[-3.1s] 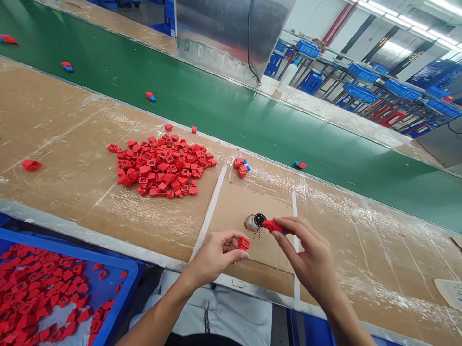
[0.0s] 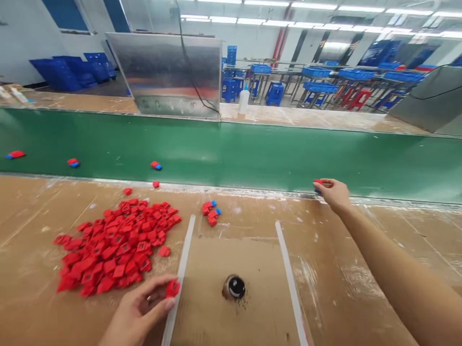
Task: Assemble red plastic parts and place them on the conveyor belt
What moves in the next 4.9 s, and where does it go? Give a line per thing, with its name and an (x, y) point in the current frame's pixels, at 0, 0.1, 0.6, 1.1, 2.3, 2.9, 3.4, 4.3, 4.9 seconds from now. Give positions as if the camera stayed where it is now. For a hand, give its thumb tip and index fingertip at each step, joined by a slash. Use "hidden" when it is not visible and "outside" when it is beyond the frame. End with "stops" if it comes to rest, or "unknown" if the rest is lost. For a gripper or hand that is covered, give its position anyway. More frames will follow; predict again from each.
red and blue plastic toy body: (318, 185) (321, 203) outside outside outside (239, 342) outside outside outside
small red plastic socket piece: hidden (183, 293) (218, 332) (221, 339) (223, 342) (222, 342) (221, 345) (219, 345) outside
right hand: (314, 180)/(316, 182) (317, 194)/(318, 196) (274, 323)/(269, 297) (255, 315)/(249, 304) (252, 319)/(244, 305) (252, 316)/(245, 301) (255, 319)/(245, 303) outside/(228, 345) outside

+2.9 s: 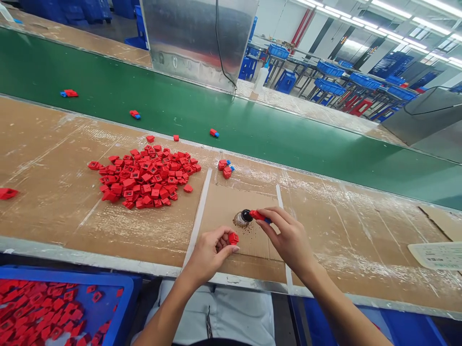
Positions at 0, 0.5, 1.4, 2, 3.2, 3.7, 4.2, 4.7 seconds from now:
red and blue plastic toy body: (259, 216) (258, 216) (243, 238) (236, 243) hidden hidden hidden hidden
red and blue plastic toy body: (214, 133) (214, 133) (214, 133) (214, 133) (214, 133) (214, 133) (285, 126) (358, 234)
small red plastic socket piece: (188, 188) (188, 188) (188, 188) (188, 188) (189, 186) (183, 199) (198, 228) (234, 235)
left hand: (238, 246)/(238, 241) (237, 247)/(237, 242) (236, 247)/(239, 239) (232, 249)/(238, 251) (193, 187)/(195, 186) (188, 200)/(189, 198) (202, 228)/(205, 221) (240, 242)/(237, 227)
right hand: (259, 220)/(254, 214) (262, 220)/(256, 212) (246, 243)/(241, 235) (243, 248)/(236, 247) unknown

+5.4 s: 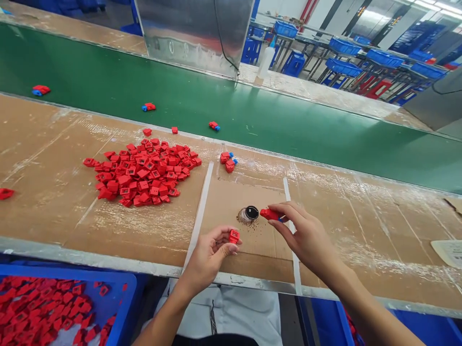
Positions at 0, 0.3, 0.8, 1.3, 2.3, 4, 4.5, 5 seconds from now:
red and blue plastic toy body: (271, 214) (264, 215) (260, 218) (259, 218) (249, 235) hidden hidden hidden
red and blue plastic toy body: (214, 126) (214, 126) (214, 126) (214, 126) (214, 126) (214, 126) (214, 126) (286, 118)
left hand: (237, 241)/(238, 234) (238, 244)/(239, 236) (241, 248)/(241, 239) (241, 248)/(241, 241) (241, 248)/(245, 242) (214, 239)/(215, 229) (171, 188)/(165, 185) (172, 196)/(174, 193)
right hand: (270, 218)/(267, 210) (266, 219)/(261, 212) (263, 221)/(258, 214) (263, 221)/(258, 215) (256, 239)/(250, 229) unknown

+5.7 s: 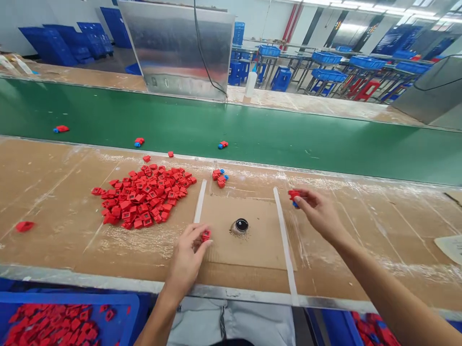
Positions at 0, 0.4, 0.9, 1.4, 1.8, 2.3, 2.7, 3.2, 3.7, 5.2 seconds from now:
red and blue plastic toy body: (295, 197) (263, 229) (253, 230) (246, 230) (247, 231) (255, 231) (245, 252) (243, 257) (236, 261) hidden
small red plastic socket piece: (205, 235) (226, 247) (228, 247) (228, 248) (226, 249) (228, 249) (235, 257) (236, 258) (232, 262) hidden
left hand: (209, 240)/(213, 227) (230, 253)/(230, 240) (232, 254)/(232, 243) (233, 256)/(232, 249) (232, 257)/(230, 252) (234, 257)/(232, 250) (242, 266)/(241, 255) (242, 269)/(243, 257) (237, 268)/(243, 266) (173, 194)/(168, 194)
right hand: (294, 196)/(291, 192) (269, 232)/(263, 220) (258, 232)/(248, 223) (255, 235)/(242, 224) (255, 236)/(243, 223) (261, 236)/(252, 224) (251, 258)/(243, 246) (249, 263)/(240, 253) (244, 265)/(236, 268) (332, 181)/(329, 182)

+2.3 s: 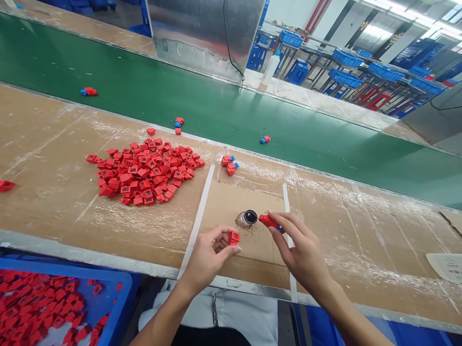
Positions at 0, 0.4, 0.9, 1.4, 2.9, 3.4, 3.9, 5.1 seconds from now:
red and blue plastic toy body: (269, 222) (256, 242) (252, 248) (243, 250) hidden hidden hidden hidden
small red plastic socket piece: (234, 237) (240, 246) (241, 247) (236, 251) hidden hidden hidden hidden
red and blue plastic toy body: (266, 139) (266, 139) (266, 139) (266, 139) (266, 139) (305, 124) (320, 190) (266, 217)
small red plastic socket piece: hidden hidden hidden hidden hidden (178, 180) (204, 208) (236, 238)
left hand: (240, 246)/(238, 238) (248, 256)/(246, 244) (248, 259)/(249, 247) (241, 257)/(247, 256) (178, 171)/(171, 171) (179, 183)/(183, 181) (206, 214)/(212, 205) (240, 244)/(241, 244)
right hand: (273, 228)/(265, 214) (261, 249)/(254, 236) (257, 254)/(249, 243) (251, 256)/(242, 257) (345, 182)/(340, 183) (296, 148)/(299, 150) (296, 209)/(299, 203) (266, 222)/(261, 215)

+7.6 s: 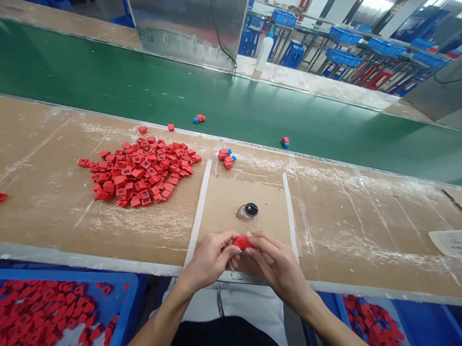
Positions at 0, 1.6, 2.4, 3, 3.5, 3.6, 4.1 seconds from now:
red and blue plastic toy body: (285, 142) (285, 142) (301, 171) (268, 208) (255, 210) stops
small red plastic socket piece: hidden hidden (201, 191) (227, 232) stops
left hand: (241, 245)/(247, 247) (179, 162)/(177, 163) (207, 196)/(201, 190) (233, 239)/(228, 226) (234, 241)/(227, 229) (234, 241)/(231, 229) (234, 240)/(232, 232)
right hand: (250, 246)/(242, 243) (399, 210)/(378, 205) (303, 165)/(300, 163) (276, 212)/(268, 205) (262, 216)/(252, 211) stops

